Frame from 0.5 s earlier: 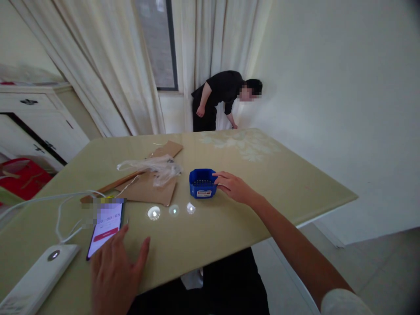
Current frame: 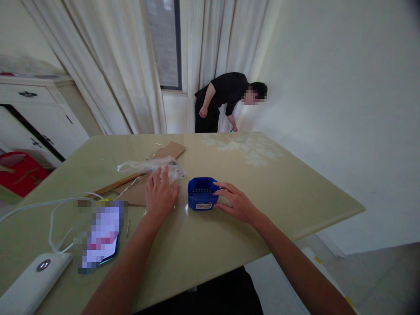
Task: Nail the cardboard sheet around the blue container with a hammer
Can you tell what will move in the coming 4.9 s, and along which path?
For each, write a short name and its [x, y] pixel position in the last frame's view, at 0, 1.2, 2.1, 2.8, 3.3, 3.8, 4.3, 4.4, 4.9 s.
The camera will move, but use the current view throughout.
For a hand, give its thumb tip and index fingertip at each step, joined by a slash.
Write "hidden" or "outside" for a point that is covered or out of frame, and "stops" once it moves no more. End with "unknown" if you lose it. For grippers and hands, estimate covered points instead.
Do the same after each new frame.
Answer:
clear plastic bag of nails: [155, 167] hidden [242, 172] [247, 172] [258, 173] stops
brown cardboard sheet with slotted tab: [139, 192] [139, 192] [139, 192] [166, 200] [156, 186] [219, 179] [228, 219] [230, 225] [237, 242]
left hand: [175, 183]/[168, 167] [177, 189]/[175, 179] [177, 195]/[179, 181] [150, 203]/[147, 191] [134, 184]/[130, 180] [191, 179]/[186, 164] [214, 193]/[215, 194] [214, 192]/[211, 201] [221, 211]/[219, 217]

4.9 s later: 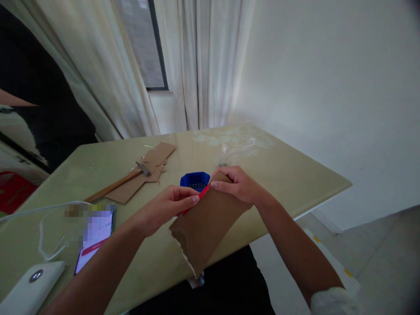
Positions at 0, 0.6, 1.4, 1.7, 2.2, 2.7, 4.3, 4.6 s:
brown cardboard sheet with slotted tab: [209, 220] [210, 224] [195, 181] [191, 179] [218, 168] [207, 164] [190, 159] [190, 159]
long red and brown cardboard sheet: [142, 171] [142, 171] [142, 171] [142, 171] [142, 171] [143, 166] [147, 133] [217, 157]
left hand: [203, 198]/[204, 206] [197, 205]/[204, 208] [177, 172]/[175, 170] [170, 170]/[169, 167] [178, 176]/[180, 170] [144, 184]/[144, 189] [130, 160]/[132, 161] [186, 183]/[192, 181]
right hand: [210, 185]/[210, 187] [217, 184]/[217, 187] [215, 165]/[216, 165] [212, 165]/[214, 162] [232, 167]/[232, 162] [223, 166]/[227, 161] [224, 167]/[225, 165] unknown

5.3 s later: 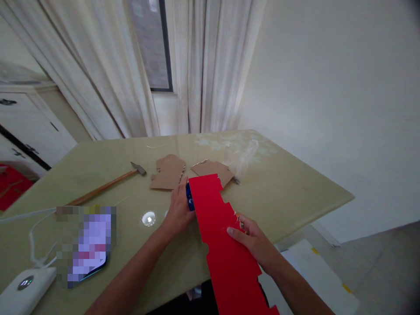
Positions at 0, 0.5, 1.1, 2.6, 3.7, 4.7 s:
blue plastic container: [190, 198] [193, 202] [193, 202] [193, 207] hidden hidden
long red and brown cardboard sheet: [226, 245] [232, 231] [231, 226] [221, 240] [220, 248] [221, 251]
metal nail: [117, 236] [117, 236] [117, 236] [117, 236] [117, 236] [135, 213]
left hand: [203, 204]/[194, 178] [203, 216]/[198, 187] [221, 210]/[222, 210] [203, 196]/[198, 181] [205, 211]/[209, 193] [193, 211]/[203, 196]
right hand: [228, 227]/[221, 218] [238, 233]/[233, 211] [235, 243]/[230, 218] [222, 217]/[221, 204] [122, 234]/[114, 240] [137, 213]/[138, 208]

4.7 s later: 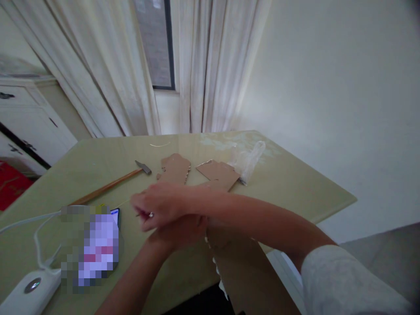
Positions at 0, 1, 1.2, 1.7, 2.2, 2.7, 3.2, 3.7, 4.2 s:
blue plastic container: hidden [196, 211] [195, 212] [204, 200] stops
long red and brown cardboard sheet: [236, 254] [243, 253] [242, 251] [231, 252] [254, 204] [234, 184] [248, 186] stops
jagged red and brown cardboard sheet: [175, 169] [175, 169] [175, 169] [175, 169] [175, 169] [172, 160] [214, 159] [219, 168] [221, 163]
small rectangular cardboard piece: hidden hidden hidden hidden hidden [175, 177] [175, 177] [176, 176] [178, 165]
metal nail: [148, 214] [273, 251] [274, 241] [276, 221] [278, 203] hidden hidden hidden hidden
left hand: [204, 213]/[213, 198] [200, 213]/[208, 195] [199, 213]/[208, 193] [210, 233]/[234, 225] [176, 190]/[180, 172] [162, 172]/[161, 171] [182, 166]/[188, 165] [172, 178]/[170, 173] [178, 170]/[173, 169]
right hand: [151, 214]/[153, 210] [271, 245]/[259, 246] [264, 256]/[253, 252] [259, 265]/[254, 262] [263, 201]/[262, 204] [237, 173]/[239, 176] [228, 166]/[225, 162] [234, 169]/[224, 166] [240, 170]/[232, 168]

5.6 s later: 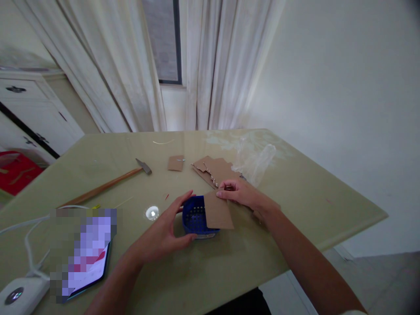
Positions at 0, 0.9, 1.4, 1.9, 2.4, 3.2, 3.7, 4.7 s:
blue plastic container: [198, 217] [197, 216] [192, 218] [190, 218] [194, 222] [210, 229] [206, 226] [197, 224]
jagged red and brown cardboard sheet: [220, 171] [220, 171] [220, 171] [220, 171] [220, 171] [225, 174] [228, 179] [243, 235]
small rectangular cardboard piece: [219, 211] [216, 210] [212, 215] [207, 207] [208, 180] [178, 185] stops
left hand: [193, 235]/[191, 192] [199, 229]/[195, 193] [194, 231]/[193, 197] [196, 228]/[190, 197] [192, 236]/[190, 205] [209, 248]/[207, 213] [204, 242]/[203, 209] [196, 237]/[186, 199]
right hand: [215, 195]/[221, 197] [221, 189]/[226, 199] [213, 194]/[218, 201] [219, 190]/[224, 200] [222, 173]/[223, 184] [215, 180]/[214, 177] [226, 188]/[235, 175] [248, 203]/[246, 192]

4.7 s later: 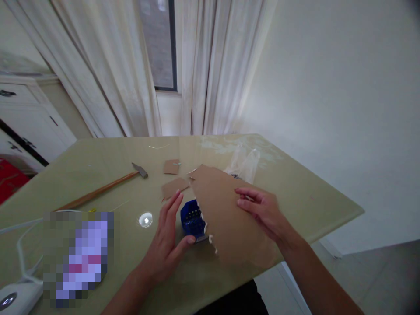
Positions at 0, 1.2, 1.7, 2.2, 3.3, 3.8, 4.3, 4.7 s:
blue plastic container: [194, 220] hidden hidden [183, 232] stops
jagged red and brown cardboard sheet: [231, 217] [210, 247] [207, 244] [211, 249] [206, 237] [187, 231] [200, 232] [212, 242]
hammer with wooden handle: [102, 190] [102, 190] [102, 190] [102, 190] [102, 190] [96, 191] [149, 134] [236, 155]
left hand: [193, 231]/[183, 197] [192, 237]/[205, 223] [187, 217]/[190, 215] [187, 209]/[185, 200] [191, 200]/[192, 201] stops
right hand: [239, 199]/[237, 191] [187, 199]/[189, 198] [186, 201]/[187, 202] [185, 201]/[185, 202] [172, 172]/[170, 173] [129, 183]/[124, 179] [159, 152]/[153, 140] [239, 145]/[232, 143]

